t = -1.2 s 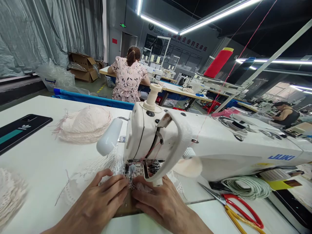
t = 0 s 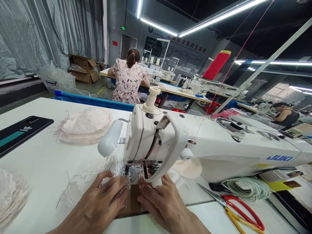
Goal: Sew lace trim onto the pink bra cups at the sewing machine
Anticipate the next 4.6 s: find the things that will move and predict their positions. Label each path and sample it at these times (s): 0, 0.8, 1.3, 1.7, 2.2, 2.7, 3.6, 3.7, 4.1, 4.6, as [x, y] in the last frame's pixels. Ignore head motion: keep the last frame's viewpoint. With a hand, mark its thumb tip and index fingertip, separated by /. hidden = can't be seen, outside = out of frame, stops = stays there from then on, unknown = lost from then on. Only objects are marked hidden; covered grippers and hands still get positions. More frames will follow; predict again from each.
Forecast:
pale pink lace bra cup piece: [95, 178] [100, 179] [100, 177] [97, 173] [96, 173] [53, 198] [135, 215] [133, 216] [136, 198] [137, 199]
right hand: [141, 193]/[139, 195] [134, 199]/[129, 187] [134, 197]/[129, 187] [133, 196]/[128, 180] [135, 193]/[132, 178] [150, 186]/[152, 185] [133, 203]/[136, 192] [133, 199]/[132, 185] [138, 177]/[130, 168] [136, 177]/[133, 174]

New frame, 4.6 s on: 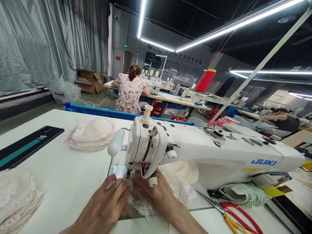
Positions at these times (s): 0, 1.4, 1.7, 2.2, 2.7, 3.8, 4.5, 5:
pale pink lace bra cup piece: [136, 201] [134, 186] [134, 187] [135, 186] [132, 185] [133, 179] [122, 214] hidden
left hand: [124, 190]/[130, 192] [124, 195]/[130, 193] [124, 197]/[129, 195] [127, 199]/[132, 195] [124, 187]/[130, 182] [121, 190]/[127, 184] [112, 224]/[126, 202] unknown
right hand: [136, 181]/[133, 178] [134, 204]/[133, 207] [132, 207]/[136, 213] [127, 225]/[133, 207] [124, 219]/[132, 181] [129, 231]/[131, 192] [138, 222]/[134, 226] unknown

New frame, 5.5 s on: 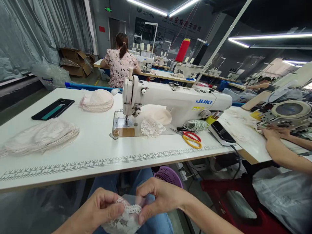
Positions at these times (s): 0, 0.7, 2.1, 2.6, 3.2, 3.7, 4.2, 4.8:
pale pink lace bra cup piece: [124, 216] outside hidden hidden hidden hidden hidden hidden
pale pink lace bra cup piece: [152, 127] [152, 127] [152, 127] [152, 129] [126, 193] [124, 222] [116, 220] [116, 225]
left hand: [128, 205]/[132, 216] [129, 225]/[129, 233] unknown
right hand: [138, 229]/[139, 217] outside unknown

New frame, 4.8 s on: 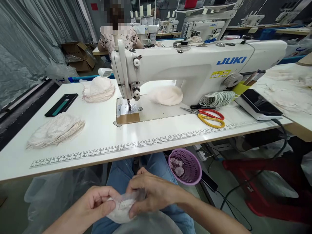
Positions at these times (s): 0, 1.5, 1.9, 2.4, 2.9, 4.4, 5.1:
pale pink lace bra cup piece: [124, 207] [134, 210] [137, 213] [141, 215] [145, 213] [139, 222] [137, 218]
left hand: [120, 199]/[121, 211] [122, 197]/[118, 217] [123, 218]/[120, 230] [115, 225]/[125, 224] [110, 227]/[126, 218] [126, 216]/[119, 225] [126, 217]/[117, 226]
right hand: [131, 215]/[128, 199] [128, 213]/[130, 210] [133, 213]/[134, 209] [137, 206]/[138, 205] [138, 207]/[140, 205] [125, 227]/[132, 219] [127, 226]/[130, 214]

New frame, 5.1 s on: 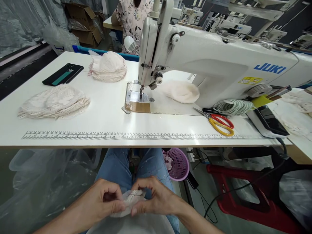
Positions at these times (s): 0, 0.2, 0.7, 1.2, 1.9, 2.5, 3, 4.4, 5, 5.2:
pale pink lace bra cup piece: [128, 203] [127, 201] [128, 202] [127, 202] [126, 206] [131, 209] [135, 207] [131, 210] [132, 209] [132, 207]
left hand: [126, 205]/[116, 212] [127, 203]/[116, 211] [127, 203]/[115, 210] [125, 203]/[115, 210] [133, 205]/[126, 207] [139, 200]/[122, 204] [138, 205]/[126, 207] [131, 209]/[125, 217] [129, 210]/[123, 214] unknown
right hand: [130, 215]/[130, 203] [129, 214]/[130, 202] [134, 201]/[131, 201] [132, 202]/[133, 200] [130, 202]/[128, 203] [135, 204]/[136, 201] [137, 199]/[137, 200] [134, 208]/[136, 204] [136, 216]/[136, 206] [133, 223]/[135, 205]

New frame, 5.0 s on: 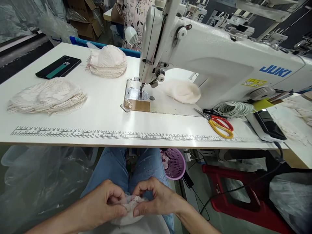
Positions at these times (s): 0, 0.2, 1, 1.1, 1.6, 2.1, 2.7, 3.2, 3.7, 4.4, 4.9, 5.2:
pale pink lace bra cup piece: [128, 210] [128, 209] [127, 209] [128, 209] [127, 208] [126, 209] [127, 206] [127, 195] [154, 174] [155, 188] [147, 190] [141, 187]
right hand: [132, 219]/[131, 207] [128, 225]/[131, 206] [132, 212]/[134, 195] [133, 213]/[136, 194] [128, 215]/[134, 210] [134, 216]/[136, 204] [134, 207]/[135, 198] [136, 194]/[135, 188] [146, 166]/[152, 162] [157, 181]/[156, 170] [163, 177]/[159, 177] [163, 184]/[161, 184]

